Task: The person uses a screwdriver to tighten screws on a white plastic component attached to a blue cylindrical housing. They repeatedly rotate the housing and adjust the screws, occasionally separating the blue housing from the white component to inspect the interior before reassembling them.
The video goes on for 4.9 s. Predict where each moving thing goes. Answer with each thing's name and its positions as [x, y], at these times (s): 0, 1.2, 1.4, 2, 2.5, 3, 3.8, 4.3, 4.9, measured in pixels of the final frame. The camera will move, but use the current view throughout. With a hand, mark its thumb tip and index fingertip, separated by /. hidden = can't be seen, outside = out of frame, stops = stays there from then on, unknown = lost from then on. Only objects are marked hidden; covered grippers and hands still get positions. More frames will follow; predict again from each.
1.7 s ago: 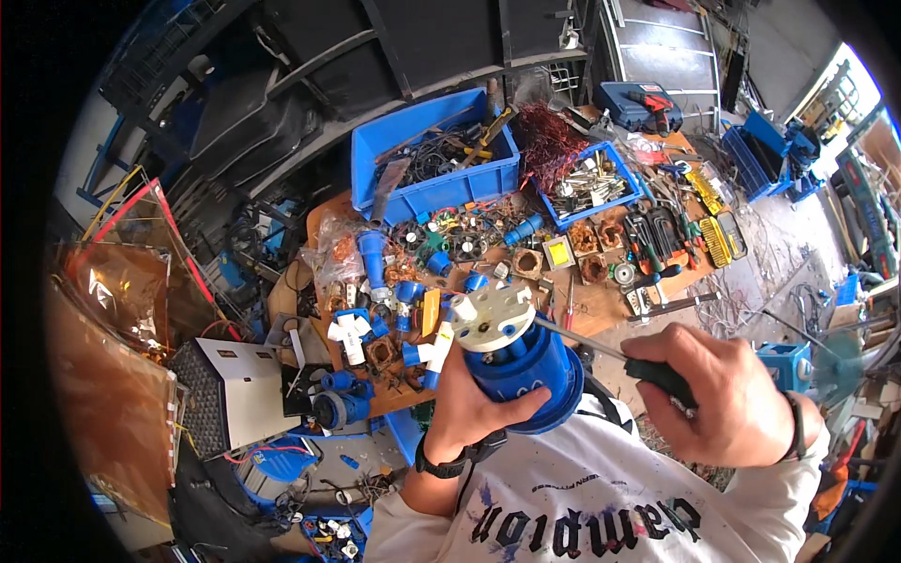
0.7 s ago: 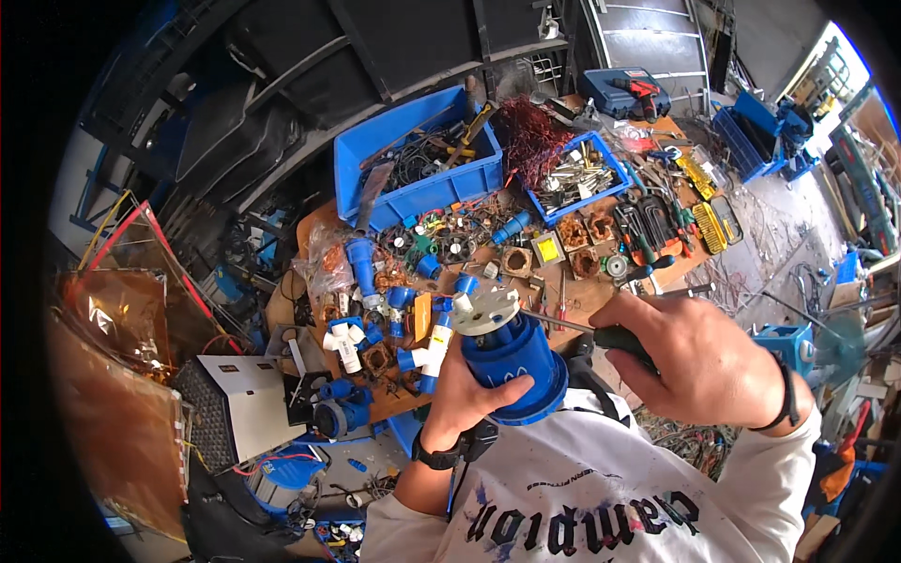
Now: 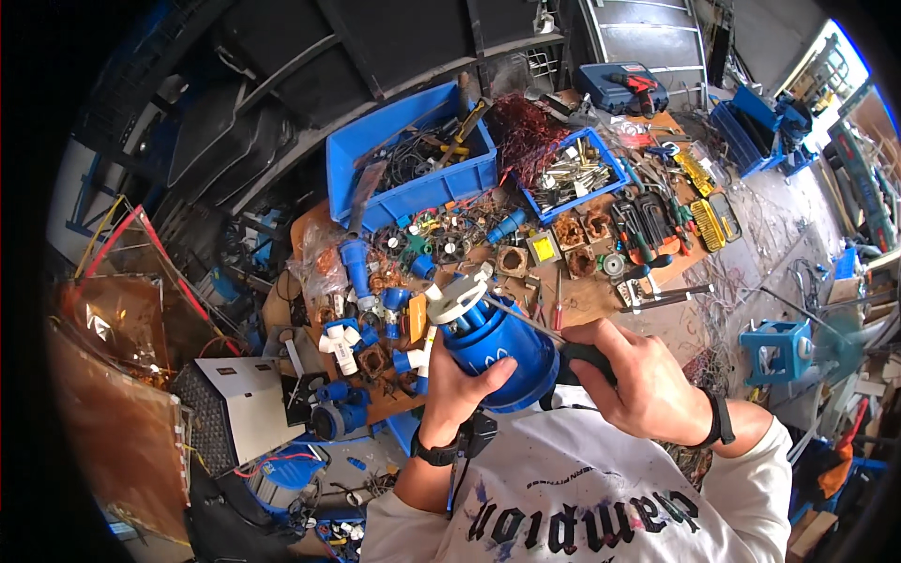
blue cylindrical socket housing with white end plate: [496, 345] [490, 345] [501, 349] [507, 367] [497, 361] [489, 350] [491, 352] [487, 349] [480, 361]
long screwdriver with dark green handle: [560, 342] [557, 346] [587, 345] [605, 339] [590, 337] [566, 347] [565, 350] [558, 360] [544, 398]
left hand: [517, 364]/[480, 305] [502, 362]/[488, 316] [505, 374]/[490, 319] [509, 397]/[495, 327] [510, 388]/[493, 331] [498, 369]/[478, 319] [512, 372]/[476, 323] [504, 369]/[466, 317] [509, 402]/[472, 319]
right hand: [581, 369]/[581, 336] [573, 385]/[570, 351] [608, 379]/[604, 340] [633, 365]/[635, 338] [620, 371]/[620, 336] [589, 382]/[594, 348] [581, 380]/[590, 347] [572, 387]/[576, 358] [568, 432]/[558, 389]

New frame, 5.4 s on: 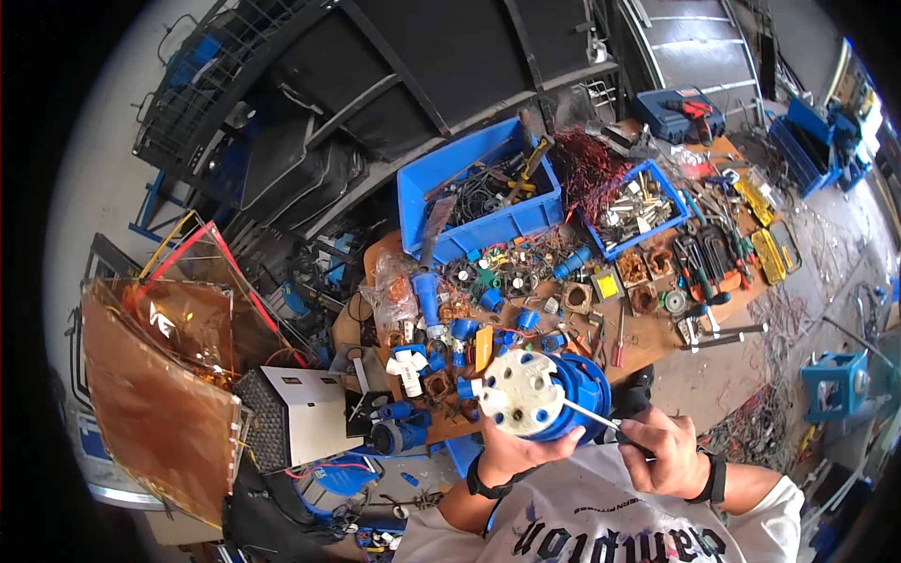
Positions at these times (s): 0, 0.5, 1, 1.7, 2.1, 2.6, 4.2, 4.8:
blue cylindrical socket housing with white end plate: [545, 397] [565, 404] [569, 395] [564, 381] [564, 377] [554, 370] [565, 391] [564, 408]
long screwdriver with dark green handle: [615, 428] [638, 425] [639, 415] [625, 396] [623, 391] [643, 373] [633, 378] [665, 387]
left hand: [581, 434]/[532, 360] [602, 431]/[560, 361] [602, 424]/[556, 366] [598, 401]/[548, 356] [597, 394]/[548, 348] [575, 380]/[545, 340] [570, 403]/[554, 358] [564, 428]/[569, 367]
right hand: [621, 447]/[626, 425] [624, 449]/[638, 413] [625, 437]/[638, 411] [617, 414]/[628, 398] [615, 408]/[626, 392] [642, 391]/[661, 374] [639, 399]/[656, 389] [674, 403]/[685, 395]

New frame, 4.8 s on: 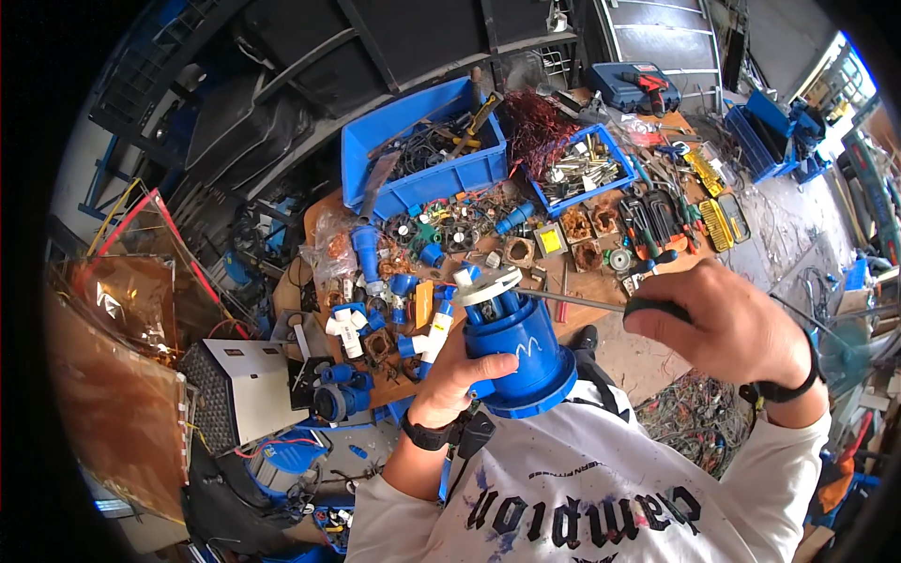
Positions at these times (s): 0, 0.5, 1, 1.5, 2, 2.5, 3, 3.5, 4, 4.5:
blue cylindrical socket housing with white end plate: [512, 345] [513, 342] [511, 337] [510, 322] [500, 313] [504, 305] [510, 312] [495, 306] stops
long screwdriver with dark green handle: [624, 310] [619, 309] [618, 311] [594, 298] [570, 303] [580, 297] [568, 276] [544, 292] [547, 302] [535, 302]
left hand: [514, 362]/[516, 304] [525, 357]/[520, 302] [539, 353]/[510, 291] [546, 335]/[498, 284] [530, 317]/[491, 281] [533, 310]/[493, 277] [538, 318]/[502, 286] [517, 306]/[497, 288] [518, 300]/[500, 279] [509, 300]/[494, 282]
right hand: [636, 325]/[645, 321] [634, 327]/[644, 320] [639, 330]/[655, 321] [604, 334]/[634, 316] [573, 325]/[599, 316] [580, 314]/[602, 310] [574, 304]/[595, 291] [546, 312]/[567, 311] [548, 311]/[561, 321] [538, 307]/[544, 336]

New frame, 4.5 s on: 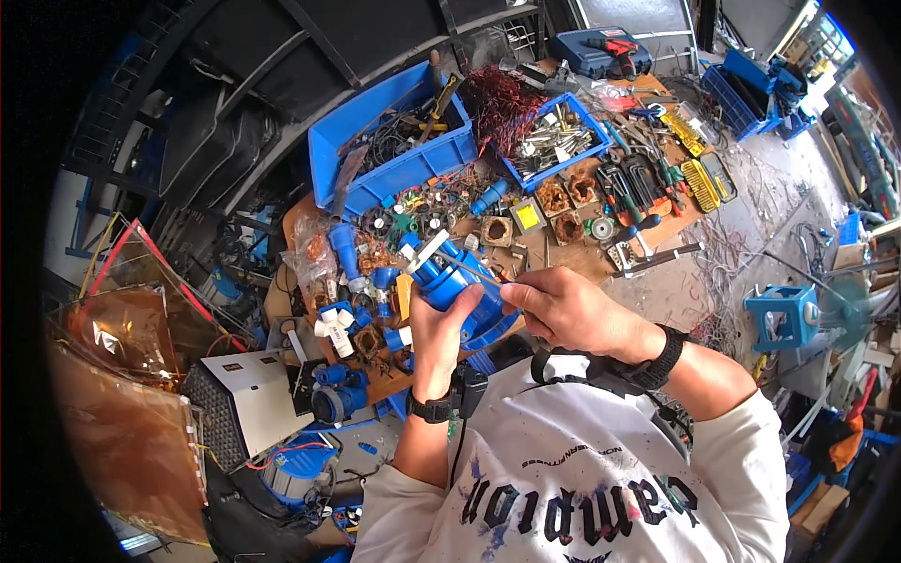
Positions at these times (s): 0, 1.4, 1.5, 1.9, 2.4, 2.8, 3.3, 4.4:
blue cylindrical socket housing with white end plate: [460, 289] [437, 302] [436, 302] [435, 301] [434, 296] [435, 289] [448, 294] [455, 289]
long screwdriver with dark green handle: [501, 286] [555, 326] [554, 330] [547, 338] [546, 333] [546, 323] [576, 312] [563, 281]
left hand: [477, 286]/[461, 269] [493, 323]/[402, 273] [494, 323]/[403, 273] [492, 320]/[402, 274] [487, 317]/[399, 272] [484, 306]/[399, 266] [487, 307]/[409, 268] [458, 295]/[442, 251]
right hand: [503, 291]/[516, 319] [553, 352]/[556, 307] [550, 357]/[554, 313] [544, 364]/[546, 328] [543, 357]/[541, 331] [544, 347]/[548, 315] [575, 339]/[576, 299] [558, 322]/[558, 303]

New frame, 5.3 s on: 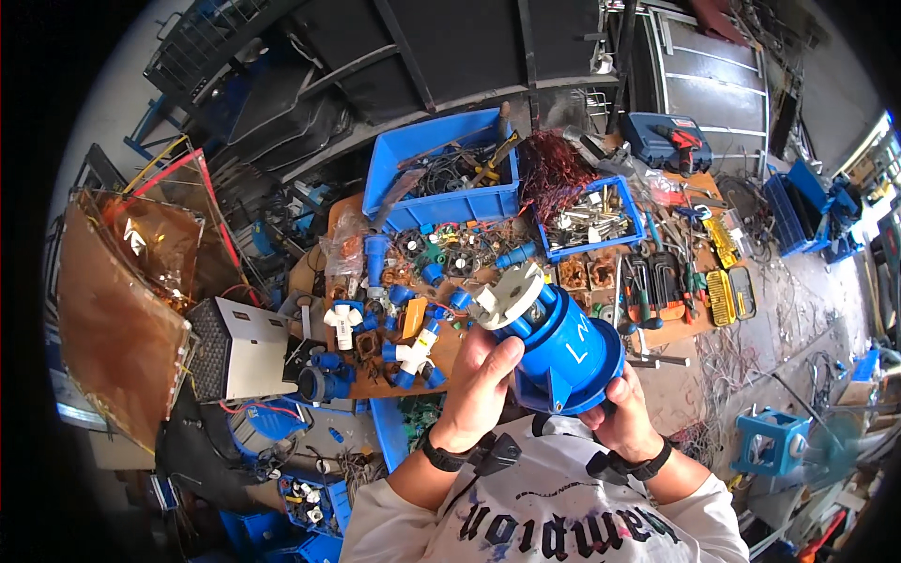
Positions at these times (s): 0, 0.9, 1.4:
blue cylindrical socket housing with white end plate: [552, 339] [589, 355] [606, 362]
long screwdriver with dark green handle: [615, 321] [630, 315] [644, 321]
left hand: [512, 340]/[519, 291] [556, 365]/[536, 288] [575, 363]/[550, 290]
right hand: [612, 383]/[583, 349] [655, 369]/[607, 360] [673, 374]/[621, 369]

